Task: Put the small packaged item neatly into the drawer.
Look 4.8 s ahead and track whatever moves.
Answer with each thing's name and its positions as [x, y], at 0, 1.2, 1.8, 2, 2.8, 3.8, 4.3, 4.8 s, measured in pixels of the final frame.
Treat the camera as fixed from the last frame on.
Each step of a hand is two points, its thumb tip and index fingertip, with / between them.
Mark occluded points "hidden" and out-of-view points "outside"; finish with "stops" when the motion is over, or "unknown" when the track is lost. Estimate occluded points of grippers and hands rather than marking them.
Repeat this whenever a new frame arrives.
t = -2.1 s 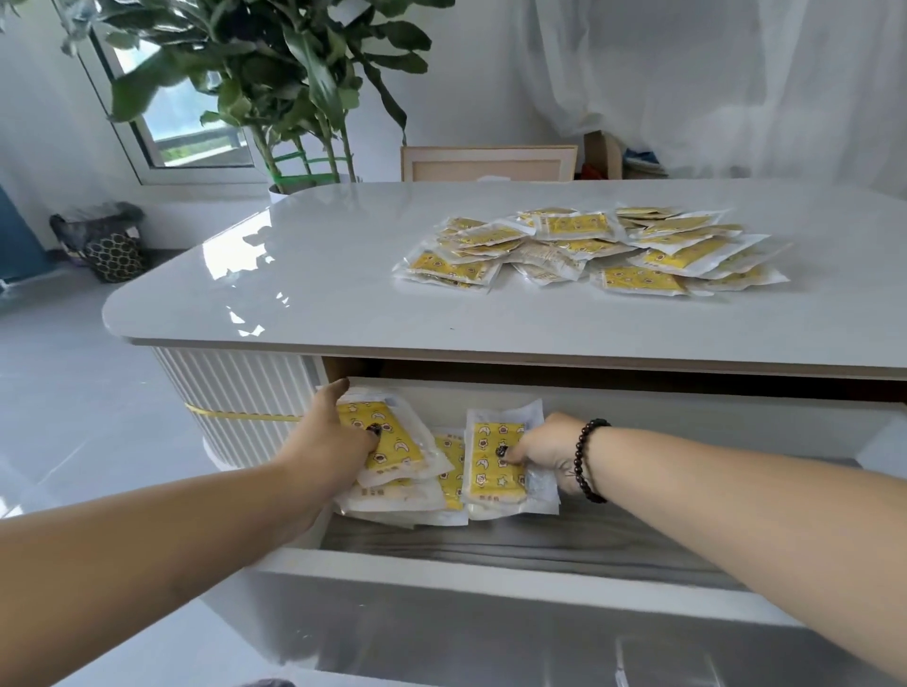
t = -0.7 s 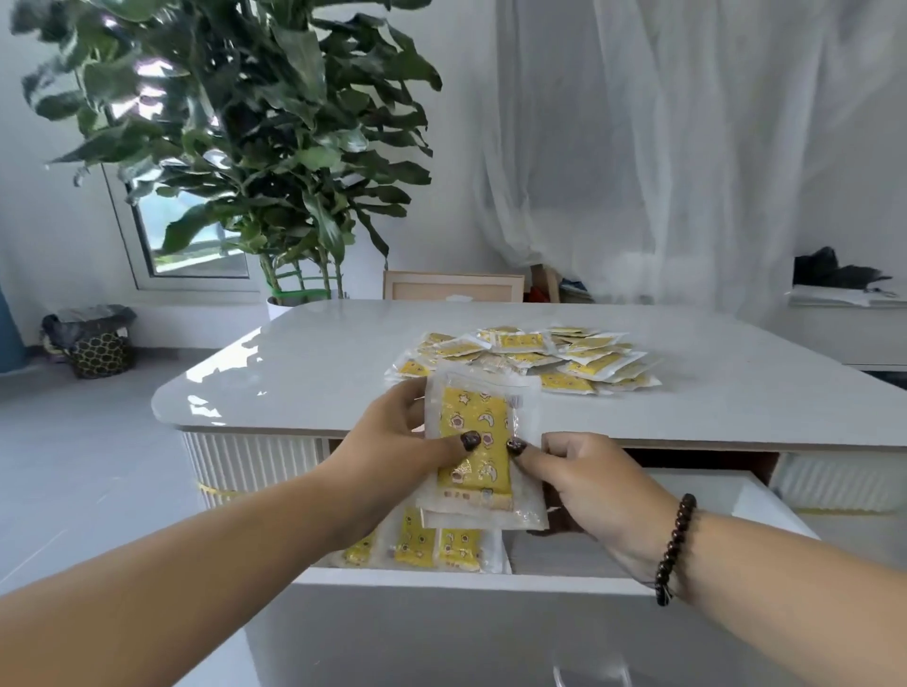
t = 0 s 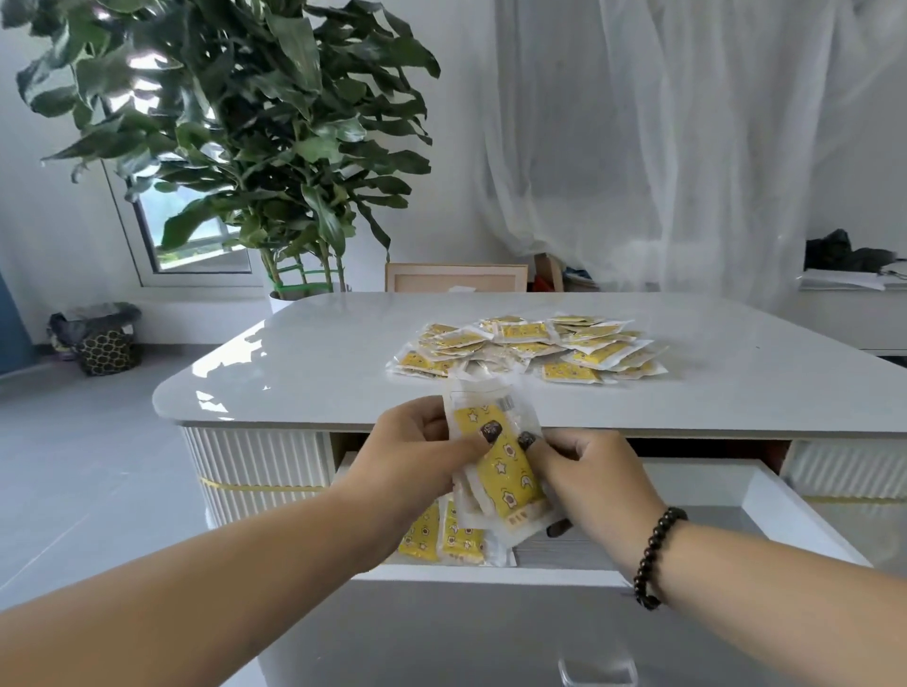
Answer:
small stack of yellow sachets: [497, 460] [487, 454] [502, 482] [542, 503] [519, 543] [506, 535] stops
left hand: [481, 436]/[491, 418] [466, 462]/[465, 455] [490, 496]/[492, 497] [459, 502]/[464, 500] [467, 564]/[466, 521] [415, 535]/[429, 474] [446, 432]/[448, 402] [427, 357]/[399, 357]
right hand: [522, 436]/[532, 482] [507, 449]/[501, 437] [497, 468]/[498, 475] [533, 493]/[545, 497] [515, 521]/[545, 503] [521, 577]/[522, 524] [512, 436]/[521, 429] [509, 374]/[513, 375]

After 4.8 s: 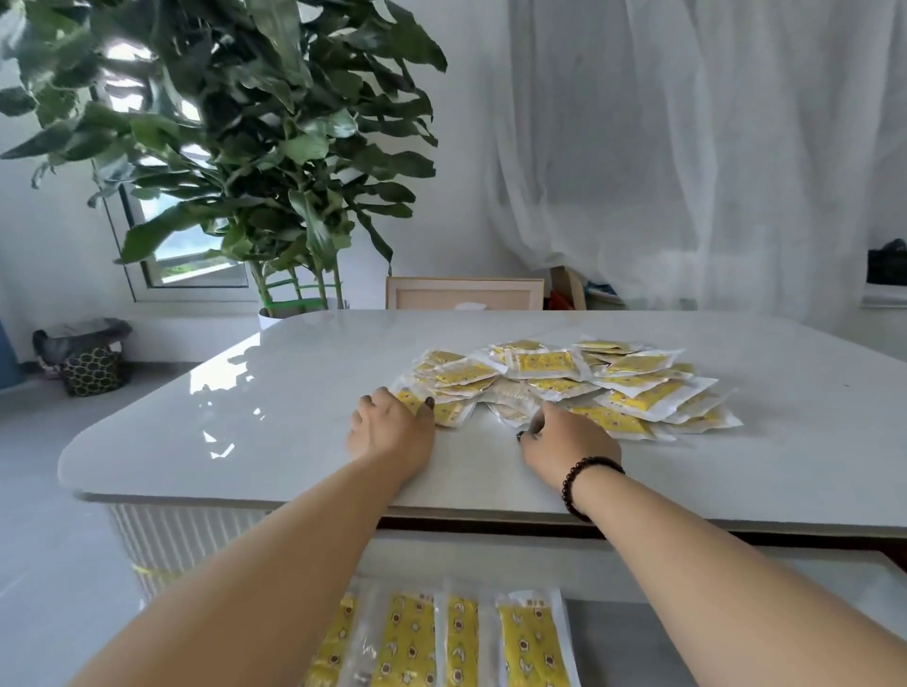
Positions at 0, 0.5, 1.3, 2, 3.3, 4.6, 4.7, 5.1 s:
bunch of yellow sachets: [437, 408] [457, 396] [378, 380] [416, 384] [467, 407] [431, 393] [440, 401] [452, 419]
bunch of yellow sachets: hidden hidden hidden hidden [542, 388] [519, 392] [524, 382] [527, 370]
left hand: [421, 401]/[385, 398] [428, 385]/[420, 362] [355, 378]/[303, 355] [439, 374]/[408, 363] [461, 397]/[461, 377] [416, 376]/[424, 352] [428, 381]/[430, 349] [446, 380]/[463, 393]
right hand: [529, 426]/[534, 426] [473, 398]/[500, 373] [466, 411]/[472, 418] [464, 405]/[456, 412] [487, 397]/[491, 409] [552, 397]/[537, 392] [558, 388]/[540, 387] [586, 330]/[566, 327]

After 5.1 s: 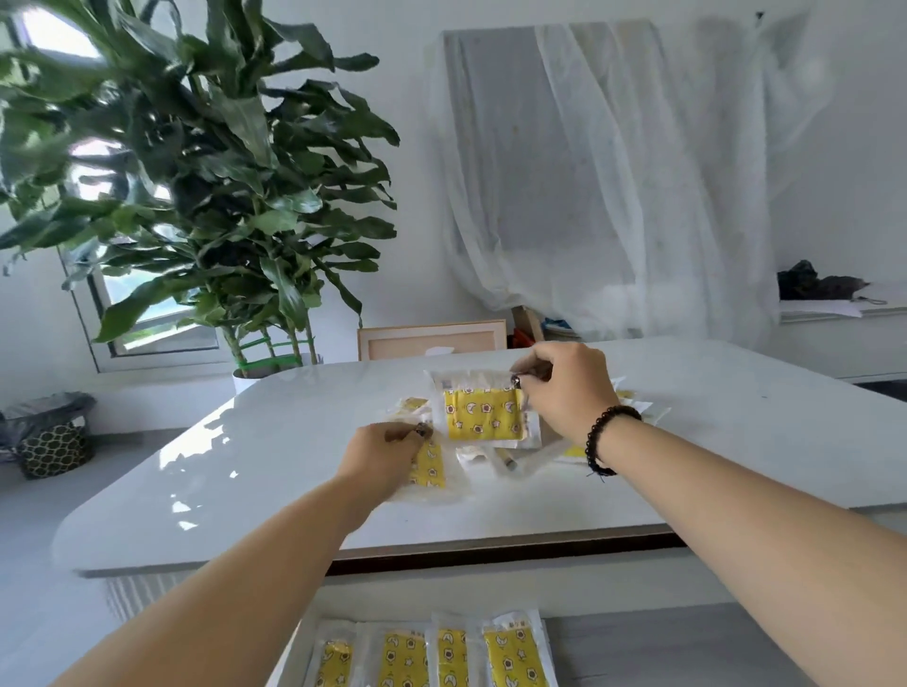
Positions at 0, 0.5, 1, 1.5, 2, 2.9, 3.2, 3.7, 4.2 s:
bunch of yellow sachets: [425, 462] [382, 618] outside [428, 664] outside [467, 674] outside outside outside
bunch of yellow sachets: [483, 414] [467, 525] [456, 654] [545, 576] [526, 609] [529, 548] [507, 562] [504, 603] [568, 621]
left hand: [417, 428]/[433, 437] [444, 520]/[425, 540] [437, 614]/[414, 626] [453, 550]/[483, 570] [441, 562]/[473, 588] [449, 526]/[491, 569] [485, 589]/[496, 615] [467, 582]/[466, 632] [448, 632]/[475, 681]
right hand: [529, 375]/[512, 374] [514, 460]/[515, 450] [550, 422]/[546, 379] [535, 486]/[539, 445] [488, 577]/[501, 482] [546, 485]/[566, 505] [529, 492]/[557, 494] [507, 560]/[526, 570] [582, 615]/[568, 584]

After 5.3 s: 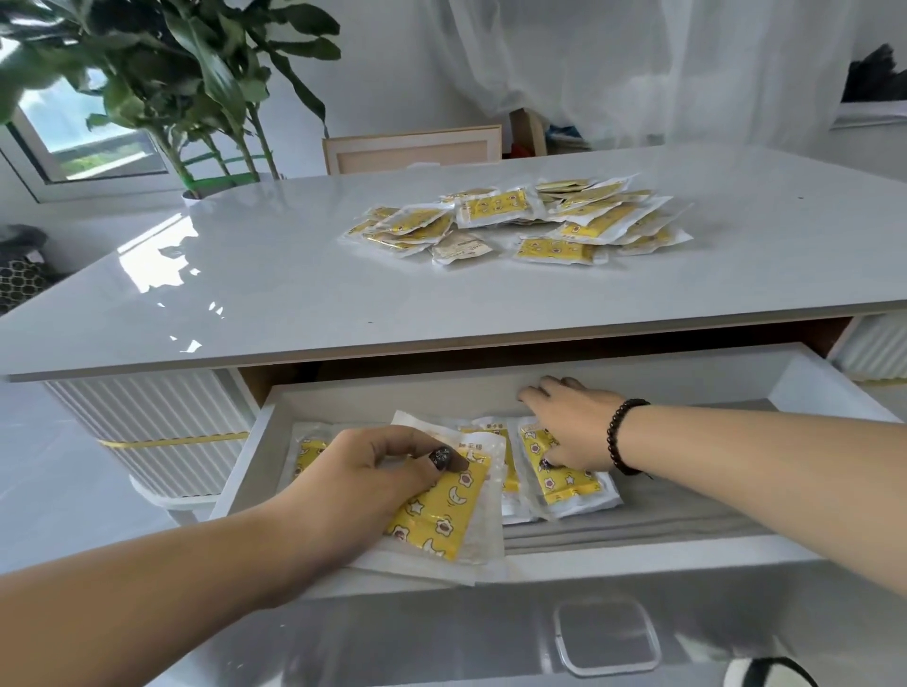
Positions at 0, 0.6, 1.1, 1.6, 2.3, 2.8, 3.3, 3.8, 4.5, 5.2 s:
bunch of yellow sachets: [439, 504] [436, 476] [443, 444] [559, 427] [638, 442] [635, 449] stops
bunch of yellow sachets: [561, 465] [549, 469] [559, 490] [559, 490] [563, 451] [556, 457] stops
stack of yellow sachets: [462, 248] [462, 248] [462, 248] [462, 248] [462, 248] [462, 248] [469, 243] [470, 216] [440, 224] [475, 235]
left hand: [444, 461]/[475, 467] [426, 472]/[454, 448] [424, 448]/[375, 338] [521, 438]/[517, 407] [518, 498]/[569, 439] [557, 345]/[578, 334] [481, 251]/[452, 220] [450, 204]/[452, 215] [428, 230]/[421, 221] [477, 264]/[470, 213]
right hand: [540, 456]/[525, 404] [539, 543]/[525, 454] [490, 416]/[469, 437] [564, 425]/[556, 422] [633, 435]/[666, 427] [598, 387]/[634, 396] [565, 263]/[584, 223] [563, 232]/[568, 244] [564, 201]/[559, 204] [507, 229]/[551, 215]

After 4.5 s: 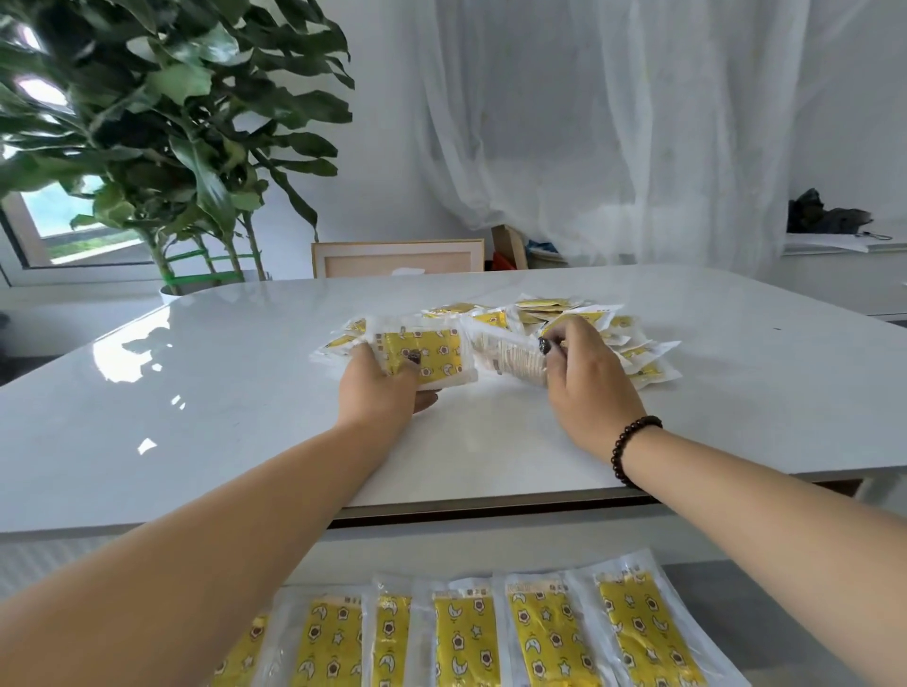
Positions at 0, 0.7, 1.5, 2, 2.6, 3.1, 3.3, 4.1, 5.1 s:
stack of yellow sachets: [421, 354] [459, 367] [496, 354] [481, 375] [410, 350] [429, 364] [432, 366] [440, 423] outside
few yellow sachets: hidden hidden [577, 355] [577, 355] [577, 355] [537, 358] [541, 358] [621, 336] hidden
left hand: [407, 360]/[401, 350] [460, 402]/[453, 347] [449, 406]/[472, 372] [470, 410]/[474, 375] [420, 368]/[388, 334] [432, 377]/[408, 304] [430, 378]/[443, 341] [436, 435]/[462, 405] [248, 553]/[364, 613]
right hand: [553, 340]/[548, 340] [492, 361]/[537, 342] [468, 373]/[494, 361] [473, 357]/[497, 373] [553, 363]/[566, 352] [542, 364]/[544, 360] [512, 388]/[520, 348] [581, 331]/[571, 325] [312, 685]/[321, 464]

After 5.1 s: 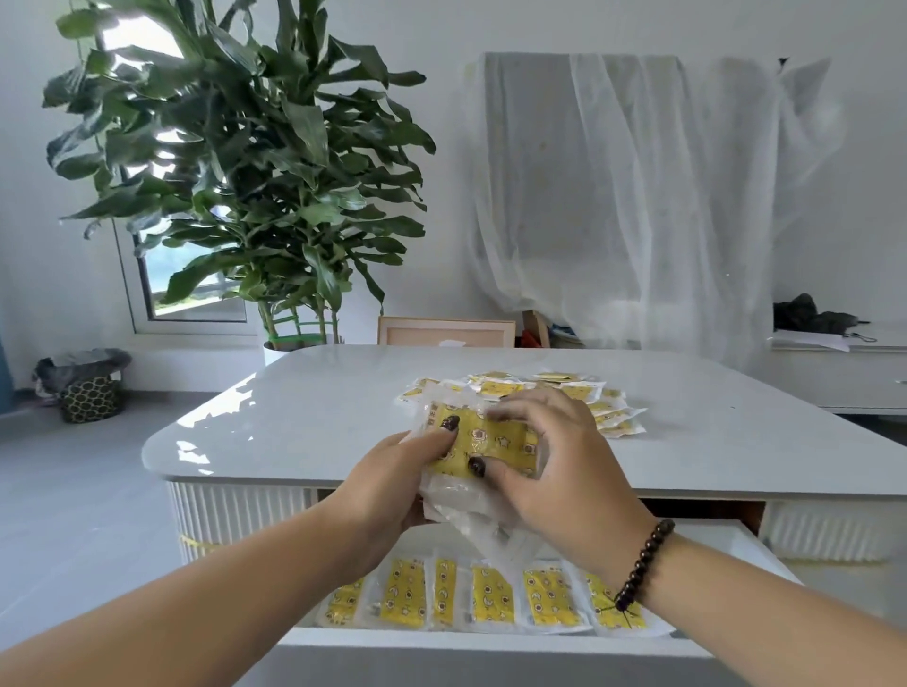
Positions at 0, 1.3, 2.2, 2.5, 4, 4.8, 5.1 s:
stack of yellow sachets: [461, 496] [447, 496] [472, 507] [474, 533] [510, 502] [620, 503] [712, 576]
few yellow sachets: [485, 443] [491, 487] [571, 474] [650, 548] [659, 599] stops
left hand: [449, 437]/[477, 461] [467, 485]/[479, 488] [466, 507]/[496, 494] [468, 530]/[497, 521] [499, 509]/[472, 425] [537, 513]/[545, 492] [535, 525]/[553, 510]
right hand: [474, 455]/[477, 409] [471, 495]/[498, 494] [570, 475]/[562, 466] [631, 551]/[662, 547] [538, 487]/[534, 493] [637, 497]/[626, 482] [719, 568]/[720, 565]

